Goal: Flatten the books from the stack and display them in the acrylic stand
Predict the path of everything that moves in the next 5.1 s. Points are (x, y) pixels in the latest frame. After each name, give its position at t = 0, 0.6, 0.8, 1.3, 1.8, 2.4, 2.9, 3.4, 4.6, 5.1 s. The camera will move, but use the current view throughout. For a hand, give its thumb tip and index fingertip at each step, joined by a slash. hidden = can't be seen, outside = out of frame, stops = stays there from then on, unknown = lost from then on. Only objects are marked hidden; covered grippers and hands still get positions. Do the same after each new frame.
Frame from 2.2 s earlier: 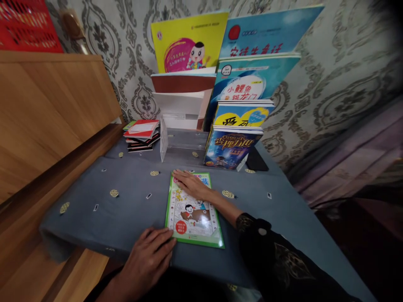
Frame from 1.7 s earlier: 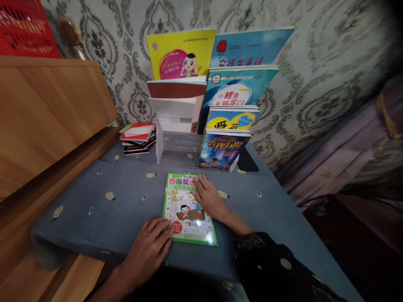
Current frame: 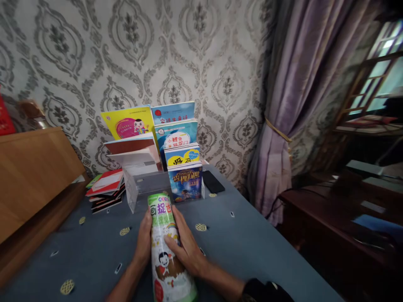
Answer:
green picture puzzle book: (167, 245) (153, 242) (144, 236) (132, 219) (123, 148) (134, 155) (138, 156) (138, 157) (140, 155) (141, 153)
left hand: (150, 210)/(157, 208) (144, 209)/(147, 203) (128, 209)/(132, 200) (108, 212)/(115, 205) (105, 149)/(106, 143) (116, 153)/(116, 149) (119, 156)/(120, 157) (121, 157)/(122, 155) (119, 145)/(117, 132) (120, 140)/(121, 129)
right hand: (165, 237)/(171, 206) (168, 233)/(163, 208) (164, 229)/(156, 216) (157, 214)/(156, 218) (148, 148)/(146, 148) (153, 152)/(147, 144) (155, 163)/(151, 152) (155, 163)/(151, 151) (155, 163)/(149, 152) (154, 182)/(147, 173)

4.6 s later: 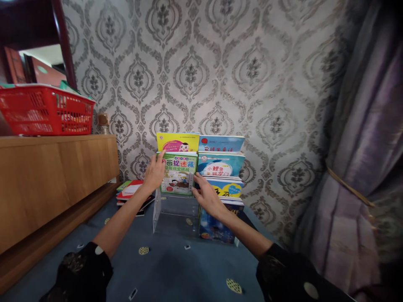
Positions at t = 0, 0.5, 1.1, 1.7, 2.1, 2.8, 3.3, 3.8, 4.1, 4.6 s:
red picture puzzle book: (131, 190) (131, 190) (131, 190) (131, 190) (131, 190) (136, 189) (136, 189) (136, 191) (130, 202) (114, 265)
left hand: (164, 162)/(166, 150) (164, 156)/(167, 148) (163, 155)/(167, 147) (163, 158)/(165, 147) (163, 160)/(161, 146) (143, 196)/(143, 186) (137, 203)/(144, 194) (133, 207)/(141, 200) (121, 224)/(134, 216) (108, 300)/(123, 281)
right hand: (193, 188)/(188, 174) (189, 208)/(183, 195) (182, 255)/(176, 241) (177, 272)/(172, 257) (175, 271)/(170, 257) (176, 269)/(168, 263) (175, 269)/(167, 265) (174, 269)/(166, 268) stops

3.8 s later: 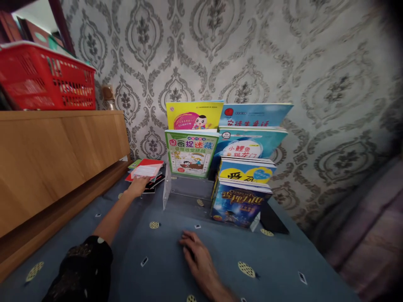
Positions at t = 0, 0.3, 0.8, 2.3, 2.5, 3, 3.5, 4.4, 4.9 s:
red picture puzzle book: (145, 170) (140, 181) (126, 237) (171, 282) stops
left hand: (144, 186)/(151, 179) (133, 201)/(145, 194) (121, 268)/(135, 252) (169, 255)/(164, 233) (171, 245)/(167, 225) (181, 245)/(178, 226) (204, 255)/(207, 237) (200, 251)/(203, 236) (172, 234)/(171, 228)
right hand: (184, 247)/(176, 245) (185, 248)/(176, 245) (183, 249)/(175, 245) (202, 260)/(192, 248) (201, 261)/(192, 249) (201, 261)/(193, 250) (208, 257)/(199, 242) (204, 258)/(198, 234) (204, 253)/(197, 234)

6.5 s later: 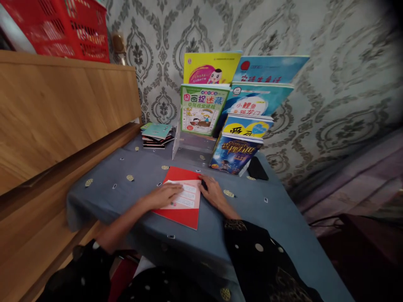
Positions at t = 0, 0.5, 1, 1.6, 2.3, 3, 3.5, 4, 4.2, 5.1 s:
left hand: (178, 195)/(185, 190) (171, 173)/(179, 171) (170, 173)/(178, 171) (171, 173)/(178, 170) (176, 173)/(179, 170) (185, 175)/(187, 170) (193, 178)/(196, 173) (203, 182)/(206, 176) (203, 182)/(206, 176) (201, 196)/(208, 191)
right hand: (199, 183)/(196, 177) (175, 190)/(171, 182) (159, 209)/(152, 202) (166, 198)/(159, 189) (189, 181)/(187, 174) (196, 182)/(194, 177) (198, 182)/(196, 177) (208, 179)/(208, 168) (209, 179)/(209, 168) (207, 179)/(203, 169)

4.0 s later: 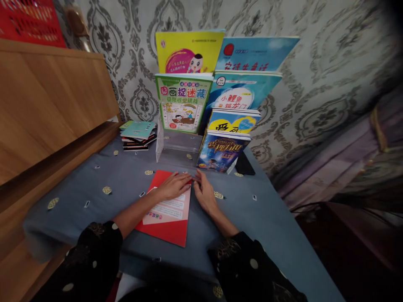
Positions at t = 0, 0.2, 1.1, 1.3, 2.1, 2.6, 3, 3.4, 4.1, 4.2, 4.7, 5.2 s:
red picture puzzle book: (166, 204) (166, 204) (166, 204) (166, 204) (166, 204) (166, 204) (166, 204) (166, 204) (165, 205) (167, 212) (172, 219) (172, 210)
left hand: (190, 186)/(194, 179) (190, 187)/(194, 179) (188, 204)/(196, 197) (187, 214)/(196, 206) (180, 271)/(192, 249) (163, 266)/(170, 241) (134, 244)/(138, 226) (133, 240)/(139, 224) (136, 233)/(140, 221) (144, 227)/(142, 217) (167, 205)/(163, 193) (174, 187)/(175, 185)
right hand: (195, 182)/(194, 169) (196, 182)/(195, 169) (195, 182)/(189, 172) (194, 183)/(188, 173) (193, 184)/(187, 176) (185, 189)/(179, 183) (133, 231)/(126, 222) (132, 223)/(127, 212) (165, 179)/(163, 170) (173, 185)/(171, 176) (181, 197)/(182, 187) (195, 194)/(197, 179)

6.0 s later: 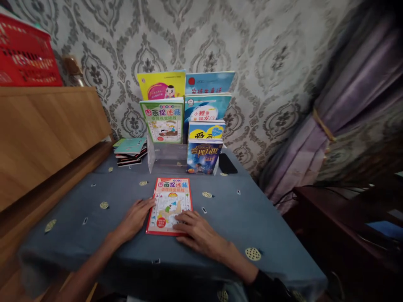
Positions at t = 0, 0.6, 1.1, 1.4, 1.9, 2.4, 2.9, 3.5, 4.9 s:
left hand: (147, 209)/(157, 204) (158, 188)/(161, 183) (165, 186)/(168, 181) (173, 186)/(176, 181) (185, 185)/(191, 181) (186, 190)/(192, 186) (190, 228)/(197, 223) (163, 248)/(173, 232) (151, 238)/(158, 229)
right hand: (177, 236)/(172, 230) (180, 198)/(179, 189) (181, 198)/(180, 189) (181, 198)/(179, 189) (190, 191)/(186, 187) (195, 185)/(191, 180) (192, 186)/(187, 182) (165, 189)/(162, 183) (184, 237)/(185, 218)

